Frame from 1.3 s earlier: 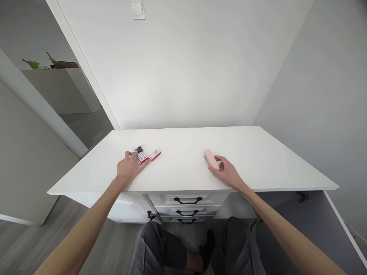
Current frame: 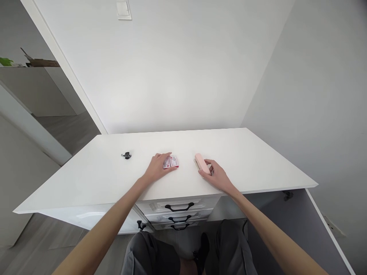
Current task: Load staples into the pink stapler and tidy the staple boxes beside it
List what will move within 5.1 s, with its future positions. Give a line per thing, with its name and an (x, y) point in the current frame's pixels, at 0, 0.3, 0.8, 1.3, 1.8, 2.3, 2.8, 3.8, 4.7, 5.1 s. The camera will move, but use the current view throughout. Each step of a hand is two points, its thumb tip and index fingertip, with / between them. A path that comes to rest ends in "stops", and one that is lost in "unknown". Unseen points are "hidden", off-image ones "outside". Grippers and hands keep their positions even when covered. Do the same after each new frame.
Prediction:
pink stapler: (202, 163) (200, 165) (195, 168) stops
red and white staple box: (174, 162) (192, 172) (189, 178) (189, 178) (189, 178) (189, 178) (189, 178) hidden hidden hidden
red and white staple box: (167, 163) (181, 172) (178, 172) (187, 170) (188, 170) hidden hidden hidden hidden hidden
red and white staple box: hidden hidden (167, 172) (179, 173) (181, 166) (187, 169) stops
black binder clip: (127, 155) (127, 155) (127, 155) (127, 155) (127, 155) (127, 155) (145, 156) (189, 160) stops
left hand: (177, 168)/(173, 154) (189, 182)/(185, 160) (175, 180)/(172, 159) (193, 186)/(191, 157) (185, 175)/(182, 153) (159, 158)/(154, 149) (148, 163)/(145, 154) (183, 153)/(188, 152) (132, 172)/(132, 164) (130, 174)/(131, 166)
right hand: (201, 171)/(203, 162) (201, 170)/(201, 163) (201, 174)/(199, 167) (202, 172)/(199, 166) (202, 172)/(199, 167) (202, 172)/(199, 168) (202, 172)/(199, 168) (202, 171)/(199, 167) (210, 171)/(208, 170) (146, 191)/(150, 175)

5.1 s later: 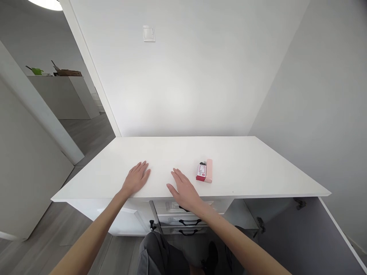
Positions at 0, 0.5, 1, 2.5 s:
pink stapler: (209, 170) (209, 170) (209, 170) (240, 170)
red and white staple box: (202, 171) (202, 171) (202, 171) (233, 171)
black binder clip: (203, 163) (203, 163) (203, 163) (226, 162)
right hand: (169, 184)/(170, 172) (171, 168)/(178, 161) (174, 165)/(181, 158) (206, 164)/(211, 158)

